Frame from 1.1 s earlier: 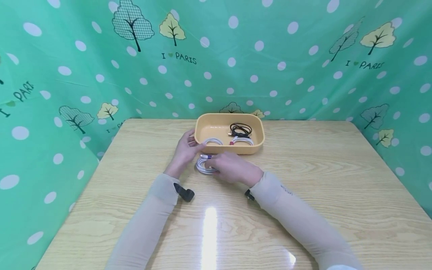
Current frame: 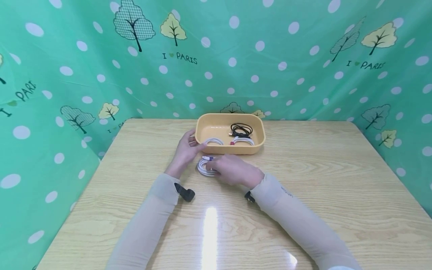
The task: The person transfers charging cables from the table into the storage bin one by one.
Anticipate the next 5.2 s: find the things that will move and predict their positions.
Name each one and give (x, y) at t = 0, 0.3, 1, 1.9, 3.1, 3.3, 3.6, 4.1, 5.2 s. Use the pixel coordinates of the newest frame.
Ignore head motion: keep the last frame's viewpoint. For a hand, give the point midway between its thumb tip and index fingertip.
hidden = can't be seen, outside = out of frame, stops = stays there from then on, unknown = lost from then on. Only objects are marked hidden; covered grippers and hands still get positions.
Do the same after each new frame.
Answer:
coiled white charging cable with purple tie: (209, 166) (209, 168) (210, 169) (212, 170) (214, 172) (214, 172) (214, 173) (217, 175) (217, 176)

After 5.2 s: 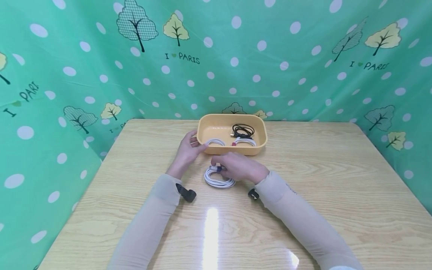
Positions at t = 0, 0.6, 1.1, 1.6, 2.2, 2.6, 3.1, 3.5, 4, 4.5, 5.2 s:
coiled white charging cable with purple tie: (219, 176) (219, 176) (219, 176) (220, 176) (220, 172) (223, 166) (224, 161) (222, 157) (223, 149) (223, 144) (223, 135)
right hand: (215, 171) (214, 171) (214, 171) (214, 171) (216, 167) (218, 161) (217, 155) (217, 152) (218, 143) (218, 137) (218, 129)

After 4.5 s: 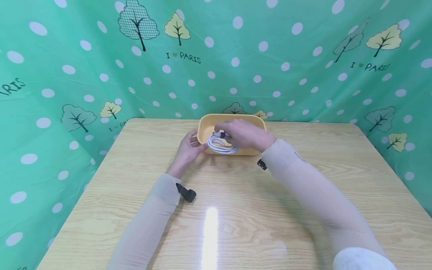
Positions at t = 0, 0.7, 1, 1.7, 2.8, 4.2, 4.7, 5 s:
coiled white charging cable with purple tie: (223, 143) (223, 134) (223, 130) (221, 126) (217, 126) (218, 132) stops
right hand: (218, 137) (218, 128) (218, 125) (215, 119) (213, 119) (210, 128) stops

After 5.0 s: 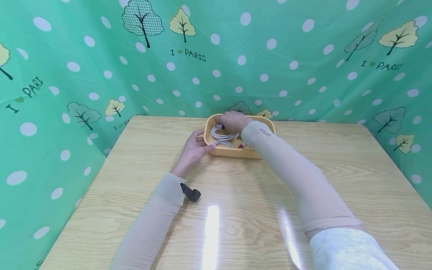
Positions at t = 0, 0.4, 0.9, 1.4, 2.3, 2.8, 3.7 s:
right hand: (216, 129) (218, 129) (219, 128) (218, 127) (214, 133) (215, 141) (222, 153)

